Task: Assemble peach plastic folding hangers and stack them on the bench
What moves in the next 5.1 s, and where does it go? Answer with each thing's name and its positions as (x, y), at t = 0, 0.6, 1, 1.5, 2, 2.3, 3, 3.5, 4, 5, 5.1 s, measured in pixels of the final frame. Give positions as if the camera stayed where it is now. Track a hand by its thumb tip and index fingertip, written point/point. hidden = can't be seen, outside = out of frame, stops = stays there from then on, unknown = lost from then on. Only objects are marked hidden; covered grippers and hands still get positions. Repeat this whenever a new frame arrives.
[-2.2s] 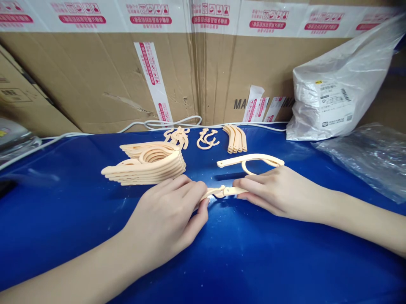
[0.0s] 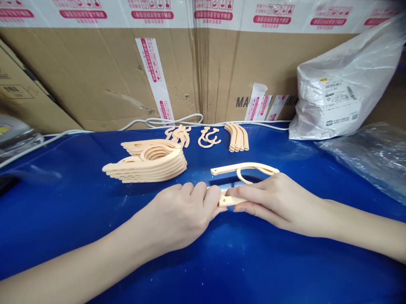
peach folding hanger body with hook: (252, 179) (252, 180) (254, 180) (255, 179) (255, 175) (251, 189) (252, 175) (250, 175) (246, 177) (240, 190) (239, 186)
peach notched hanger end piece: (219, 200) (205, 203) (195, 205) (180, 208) (165, 204) (176, 216) (221, 169) (233, 181) (231, 195) (218, 186) (217, 177)
left hand: (221, 204)/(206, 206) (222, 209)/(212, 208) (223, 211)/(213, 210) (227, 210)/(219, 217) (210, 206)/(205, 214) (212, 248)/(206, 247) (198, 197)/(222, 196) (220, 203)/(216, 195) (217, 203)/(216, 196) (204, 192)/(202, 201) (203, 190)/(200, 198)
right hand: (238, 207)/(227, 202) (238, 209)/(227, 207) (239, 208)/(229, 206) (239, 223)/(228, 207) (253, 166)/(247, 170) (251, 172)/(238, 174) (253, 163)/(243, 159) (252, 169)/(239, 164) (249, 166)/(235, 165) (243, 189)/(230, 185) (244, 195)/(231, 187)

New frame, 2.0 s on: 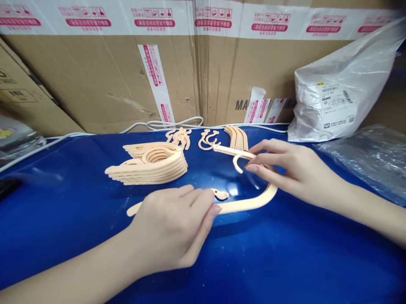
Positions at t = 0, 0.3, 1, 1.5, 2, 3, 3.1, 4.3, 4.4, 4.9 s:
peach folding hanger body with hook: (254, 177) (250, 191) (251, 177) (249, 177) (245, 180) (240, 191) (239, 188) (207, 200) (208, 197) (212, 190)
peach notched hanger end piece: (168, 205) (178, 217) (221, 172) (233, 183) (231, 197) (219, 188) (217, 179) (218, 175) (219, 177) (222, 172)
peach notched hanger end piece: (216, 194) (216, 194) (216, 194) (216, 194) (216, 194) (216, 194) (216, 194) (246, 164) (248, 160) (259, 167)
left hand: (211, 208)/(206, 215) (214, 248)/(207, 247) (200, 199)/(223, 198) (221, 205)/(217, 197) (218, 204)/(216, 198) (206, 193)/(203, 202) (204, 192)/(202, 199) (209, 183)/(207, 185) (210, 181)/(207, 185) (211, 171)/(208, 179)
right hand: (252, 169)/(246, 172) (250, 175)/(238, 176) (252, 165)/(242, 162) (251, 172)/(239, 166) (248, 169)/(234, 167) (242, 190)/(230, 187) (243, 197)/(231, 189) (267, 144)/(276, 112) (268, 140)/(275, 111) (266, 139)/(262, 124)

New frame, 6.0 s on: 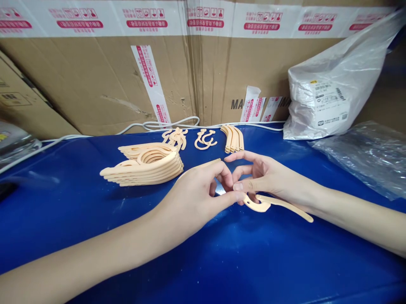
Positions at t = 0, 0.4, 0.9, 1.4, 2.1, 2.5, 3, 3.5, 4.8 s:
peach folding hanger body with hook: (211, 187) (212, 190) (211, 190) (211, 186) (208, 176) (208, 176) (207, 179) stops
peach notched hanger end piece: (273, 203) (259, 195) (245, 181) (247, 163) (245, 171) (245, 172) (245, 175) (244, 177) (245, 174)
left hand: (247, 195)/(232, 192) (239, 183)/(230, 179) (232, 177)/(224, 177) (233, 208)/(222, 196) (225, 184)/(218, 188) (225, 185)/(224, 187) (224, 186)/(229, 178) stops
right hand: (234, 187)/(226, 163) (234, 187)/(228, 166) (237, 190)/(236, 187) (245, 167)/(250, 177) (241, 173)/(249, 185) (233, 180)/(246, 185) (231, 180)/(245, 186) (233, 182)/(245, 185) (230, 182)/(249, 185)

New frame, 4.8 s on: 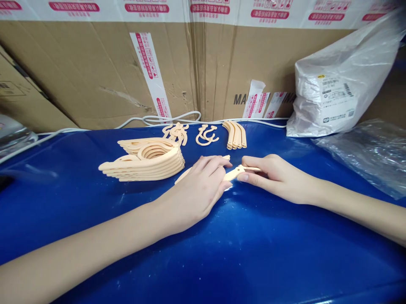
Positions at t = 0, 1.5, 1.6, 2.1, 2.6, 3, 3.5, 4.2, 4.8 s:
peach folding hanger body with hook: (213, 175) (212, 178) (212, 178) (213, 178) (203, 196) (207, 191) (214, 201) stops
peach notched hanger end piece: (225, 158) (225, 161) (225, 161) (225, 159) (210, 166) (210, 163) (209, 157) (209, 160) (206, 160)
peach notched hanger end piece: (253, 169) (250, 177) (251, 178) (254, 180) (248, 187) (239, 177) (242, 203) (236, 200) (239, 201)
left hand: (230, 183)/(233, 175) (229, 186)/(233, 177) (230, 187)/(234, 177) (233, 185)/(229, 189) (213, 179)/(221, 172) (211, 186)/(213, 167) (217, 180)/(214, 164) (218, 182)/(219, 174) (202, 181)/(215, 172)
right hand: (237, 177)/(256, 181) (240, 181)/(250, 178) (241, 181)/(249, 177) (243, 185)/(253, 181) (254, 213)/(251, 217) (258, 194)/(251, 201) (253, 244)/(267, 229) (256, 229)/(240, 215) (260, 228)/(246, 216)

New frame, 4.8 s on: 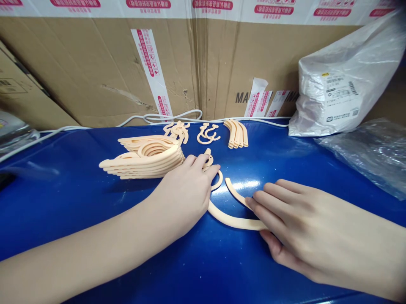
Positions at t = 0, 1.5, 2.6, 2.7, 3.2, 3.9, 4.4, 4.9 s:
peach folding hanger body with hook: (217, 198) (239, 186) (241, 175) (241, 175) (240, 176) (193, 135) (141, 140) (149, 146)
peach notched hanger end piece: (208, 158) (223, 174) hidden hidden hidden (171, 124) (125, 131) (132, 138)
peach notched hanger end piece: (241, 200) (223, 191) (223, 182) (223, 183) (221, 184) (171, 143) (118, 148) (126, 153)
left hand: (204, 180)/(217, 171) (227, 200)/(231, 165) (234, 200)/(234, 150) (234, 201)/(233, 150) (237, 200)/(241, 151) (189, 157)/(192, 114) (136, 150)/(141, 122) (142, 157)/(147, 130)
right hand: (263, 228)/(249, 215) (244, 176)/(239, 174) (256, 168)/(262, 178) (256, 169)/(260, 179) (256, 171)/(267, 180) (254, 158)/(246, 165) (247, 178)/(236, 176) (247, 180)/(234, 174)

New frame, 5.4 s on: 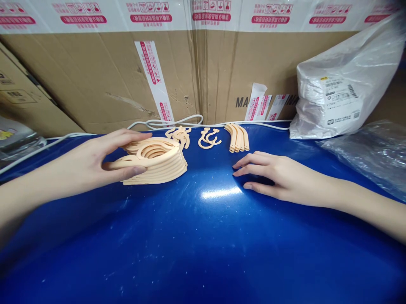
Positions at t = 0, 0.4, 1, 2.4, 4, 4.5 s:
left hand: (146, 164)/(151, 139) (142, 164)/(147, 133) (120, 148)/(125, 137) (111, 146)/(113, 132) unknown
right hand: (247, 185)/(234, 179) (247, 186)/(235, 178) (247, 186)/(234, 179) (248, 187)/(234, 179) (248, 187)/(235, 179) (208, 207)/(195, 175)

